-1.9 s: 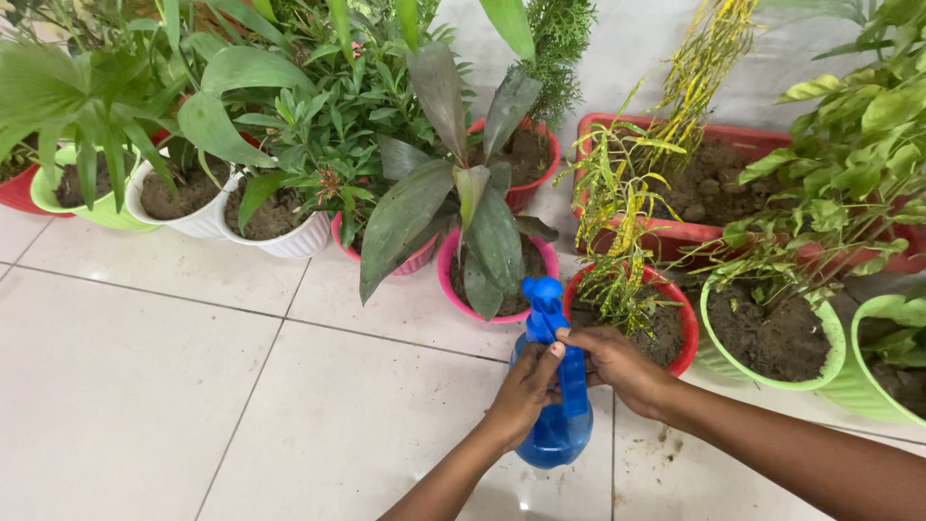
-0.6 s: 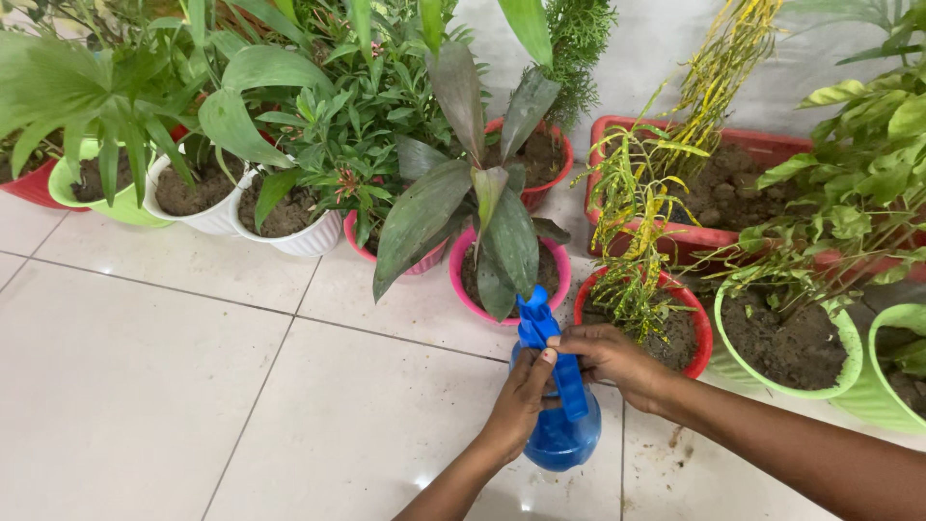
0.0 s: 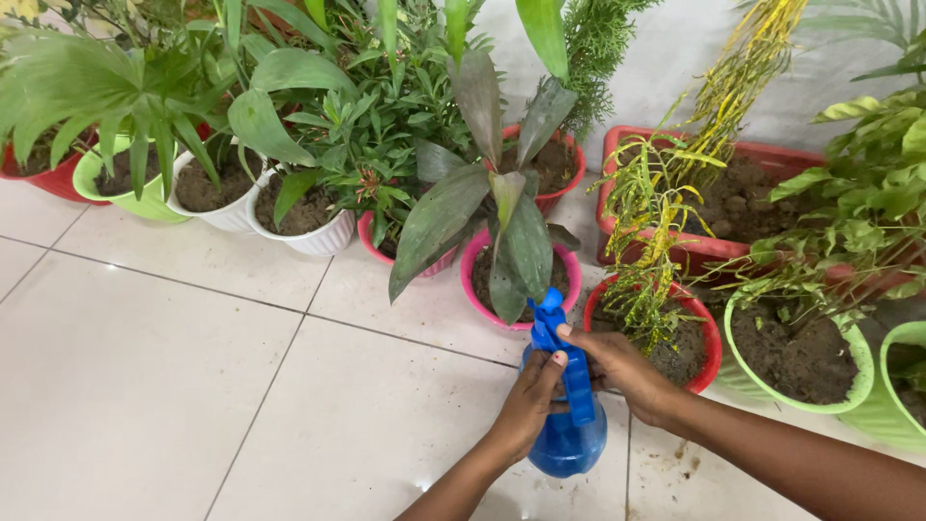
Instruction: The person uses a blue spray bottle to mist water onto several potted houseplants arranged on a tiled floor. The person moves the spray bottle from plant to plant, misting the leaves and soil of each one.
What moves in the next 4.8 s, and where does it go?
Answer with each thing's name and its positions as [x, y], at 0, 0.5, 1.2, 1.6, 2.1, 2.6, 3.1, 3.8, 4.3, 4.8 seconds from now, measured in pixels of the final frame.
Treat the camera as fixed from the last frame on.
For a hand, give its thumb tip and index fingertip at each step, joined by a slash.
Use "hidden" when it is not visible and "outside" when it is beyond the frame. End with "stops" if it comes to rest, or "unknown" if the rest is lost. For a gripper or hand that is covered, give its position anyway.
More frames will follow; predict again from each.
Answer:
blue spray bottle: [563, 397] [546, 402] [398, 332] [377, 309] [382, 320] [400, 316] [406, 309] stops
left hand: [558, 355]/[567, 351] [537, 358]/[546, 358] [400, 288]/[388, 250] [375, 237]/[364, 207] [360, 272]/[357, 237] [403, 285]/[406, 294] [412, 287]/[417, 287] [394, 283]/[407, 285] stops
right hand: [568, 333]/[556, 358] [542, 337]/[533, 364] [411, 321]/[410, 328] [391, 296]/[390, 311] [400, 293]/[390, 306] [412, 271]/[402, 291] [413, 260]/[405, 283] [400, 264]/[398, 281] [400, 259]/[398, 289] [404, 259]/[404, 293]

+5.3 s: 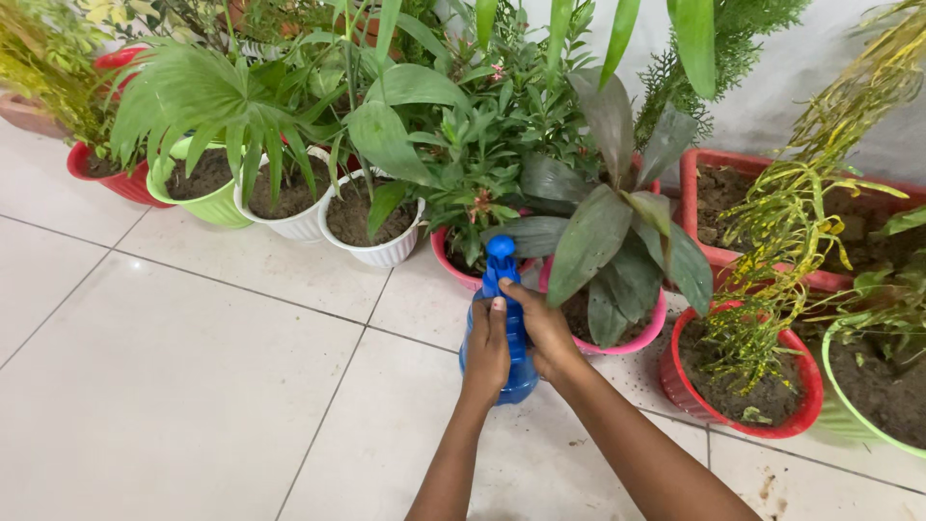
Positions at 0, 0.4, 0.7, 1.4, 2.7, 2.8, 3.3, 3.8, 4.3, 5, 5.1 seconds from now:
left hand: [497, 303]/[503, 306] [492, 302]/[500, 308] [494, 301]/[506, 308] [503, 298]/[512, 302] [497, 292]/[514, 296] [499, 293]/[517, 292] [511, 296]/[520, 292] [535, 313]/[540, 321] [483, 311]/[500, 306] [488, 314]/[502, 305] [493, 315]/[506, 304]
right hand: [506, 280]/[499, 296] [502, 282]/[497, 299] [503, 278]/[499, 303] [517, 277]/[509, 290] [511, 277]/[509, 289] [512, 282]/[510, 285] [523, 281]/[519, 288] [545, 298]/[531, 297] [495, 297]/[490, 307] [505, 301]/[496, 308] [505, 299]/[502, 310]

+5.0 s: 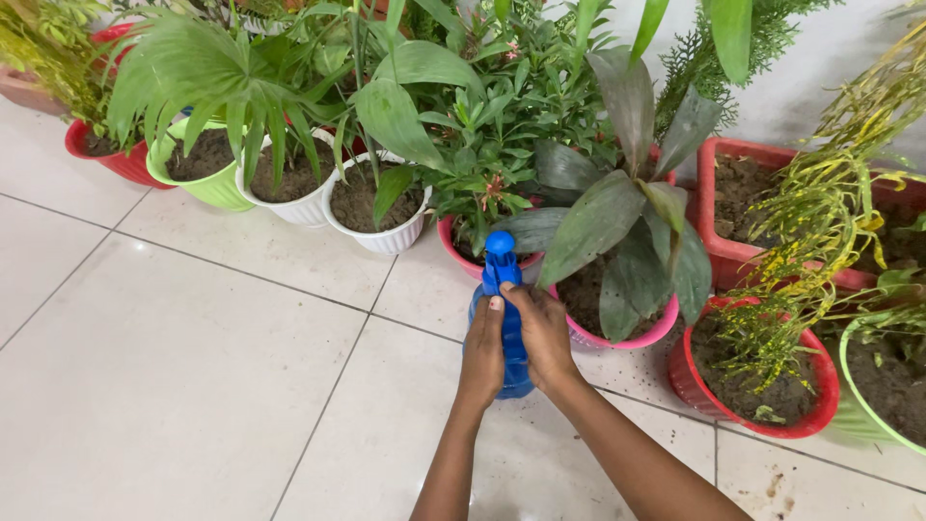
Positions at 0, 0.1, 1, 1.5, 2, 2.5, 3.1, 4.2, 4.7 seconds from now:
blue spray bottle: [502, 324] [503, 325] [505, 321] [510, 326] [576, 381] [863, 268] [810, 207] [799, 194] [801, 193]
left hand: [492, 300]/[507, 291] [498, 302]/[511, 290] [494, 297]/[508, 289] [513, 300]/[519, 285] [582, 328]/[585, 348] outside/[902, 267] [821, 156]/[788, 160] [851, 133]/[820, 151] [846, 138]/[817, 156]
right hand: [510, 287]/[501, 295] [510, 286]/[506, 296] [509, 285]/[502, 298] [530, 285]/[519, 280] [584, 307]/[571, 328] outside/[903, 196] [856, 125]/[822, 155] [851, 105]/[821, 128] [856, 99]/[816, 126]

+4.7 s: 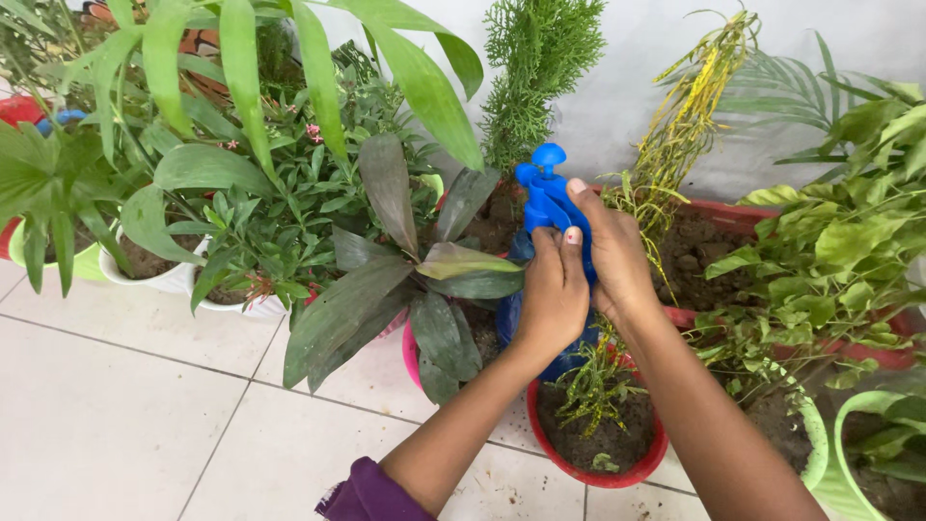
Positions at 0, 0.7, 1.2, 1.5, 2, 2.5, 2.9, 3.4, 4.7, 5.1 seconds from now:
blue spray bottle: [548, 278] [548, 278] [547, 275] [546, 274] [548, 276] [544, 271] [542, 269] [552, 281] [548, 265] [344, 424]
left hand: [573, 231]/[567, 240] [565, 226]/[562, 236] [553, 220]/[553, 228] [551, 220]/[554, 228] [560, 225]/[557, 222] [558, 221]/[554, 222] [557, 221]/[552, 226] [563, 234]/[563, 236] [603, 305]/[585, 270] [258, 380]/[279, 345]
right hand: [580, 194]/[558, 215] [571, 201]/[556, 209] [567, 194]/[546, 208] [562, 195]/[545, 206] [562, 194]/[548, 212] [559, 184]/[542, 202] [555, 188]/[541, 198] [567, 196]/[553, 213] [621, 239]/[594, 267] [437, 366]/[409, 399]

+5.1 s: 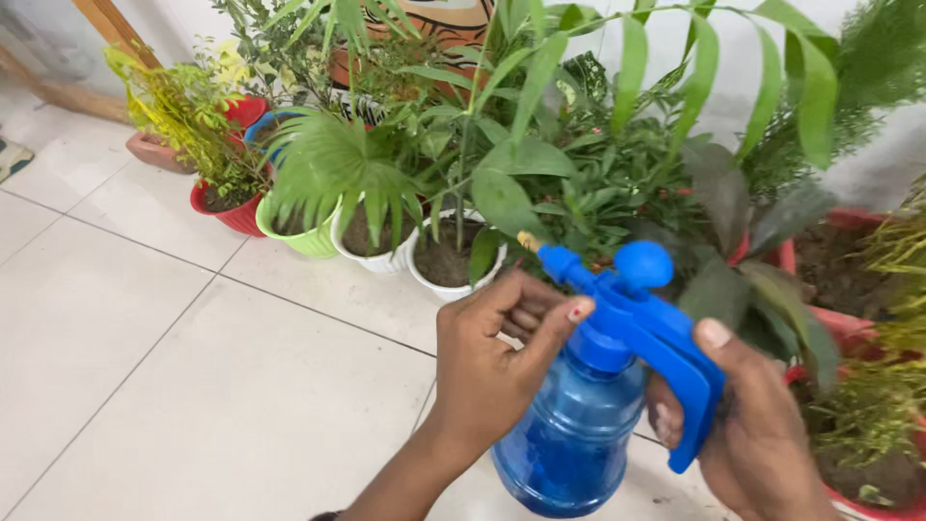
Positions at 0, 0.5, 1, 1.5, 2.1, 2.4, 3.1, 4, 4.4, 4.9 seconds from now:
blue spray bottle: [590, 384] [397, 345] [344, 342] [324, 333] [332, 335] [331, 336] [333, 331] [348, 324] stops
left hand: [602, 314]/[581, 290] [398, 284]/[389, 253] [347, 282]/[360, 262] [326, 296]/[333, 309] [347, 306]/[345, 314] [343, 308]/[345, 315] [347, 305]/[357, 301] [370, 300]/[376, 290] [367, 297]/[374, 288] [358, 293]/[361, 286]
right hand: [716, 326]/[663, 362] [425, 351]/[420, 369] [389, 325]/[373, 341] [348, 297]/[336, 309] [364, 298]/[351, 315] [362, 297]/[349, 318] [364, 288]/[356, 295] [390, 280]/[379, 294] [390, 276]/[383, 284] [371, 273]/[369, 279]

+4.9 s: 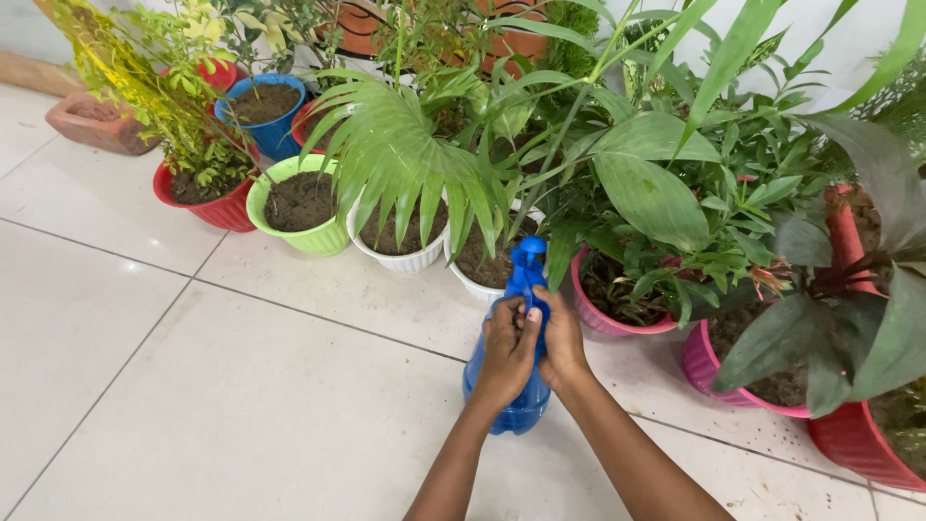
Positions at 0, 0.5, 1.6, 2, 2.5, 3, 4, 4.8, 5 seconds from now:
left hand: [540, 314]/[527, 303] [535, 319]/[523, 308] [522, 316]/[516, 311] [519, 318]/[513, 313] [529, 327]/[529, 322] [532, 283]/[531, 255] [529, 274]/[531, 243] [537, 319]/[522, 311] [537, 317]/[523, 308]
right hand: [540, 289]/[532, 294] [539, 287]/[526, 301] [527, 286]/[512, 310] [524, 292]/[508, 310] [540, 310]/[524, 317] [532, 306]/[512, 332] [532, 312]/[511, 319] [536, 296]/[522, 306] [542, 287]/[528, 302]

